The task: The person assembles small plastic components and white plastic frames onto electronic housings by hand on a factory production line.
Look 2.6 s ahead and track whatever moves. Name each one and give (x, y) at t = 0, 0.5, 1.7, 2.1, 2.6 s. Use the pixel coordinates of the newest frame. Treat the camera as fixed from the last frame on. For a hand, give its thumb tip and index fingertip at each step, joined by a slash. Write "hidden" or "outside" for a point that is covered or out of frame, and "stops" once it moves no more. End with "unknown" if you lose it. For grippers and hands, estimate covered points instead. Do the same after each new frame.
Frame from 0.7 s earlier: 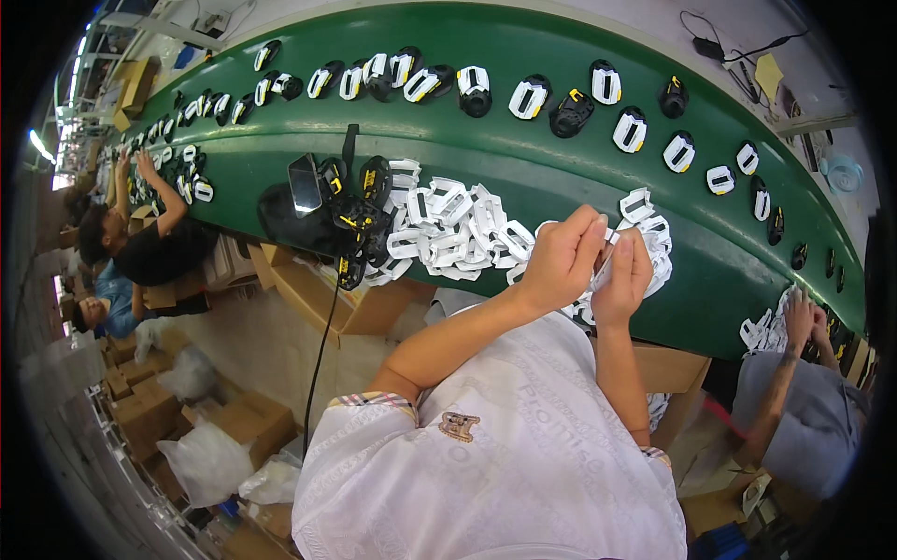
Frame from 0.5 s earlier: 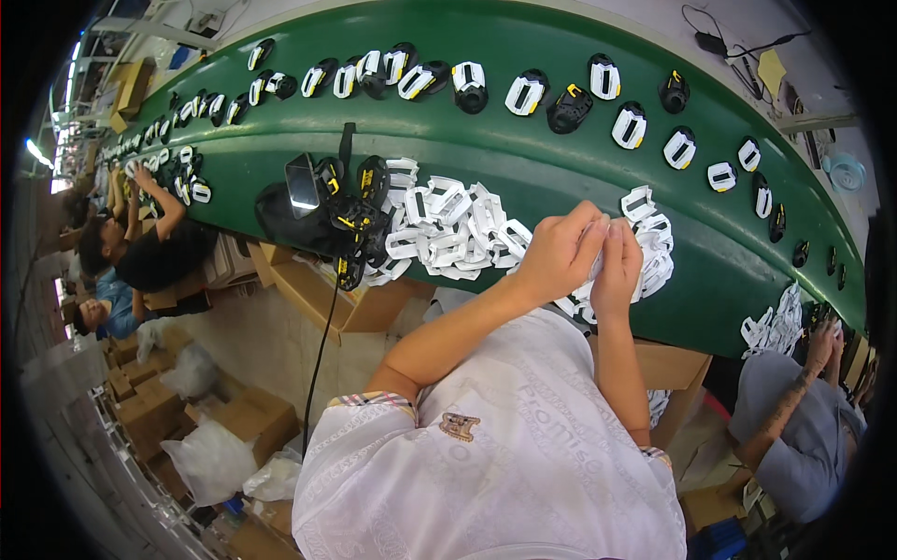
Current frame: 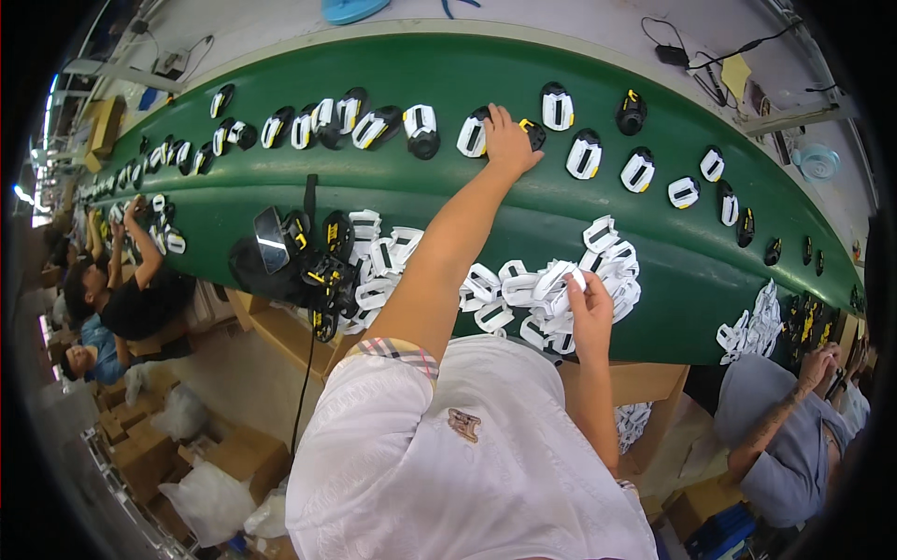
black and yellow housing: (527, 136) (563, 262) (576, 302) (559, 272) (597, 306)
white plastic frame: (559, 279) (583, 240) (564, 294) hidden hidden
left hand: (542, 150)/(517, 122) (554, 220)/(564, 225) (549, 261)/(567, 255) (554, 257)/(561, 250) (576, 254)/(589, 242)
right hand: (574, 283)/(570, 276) (602, 244)/(605, 226) (572, 313)/(583, 291) (587, 320)/(609, 292) (597, 300)/(598, 281)

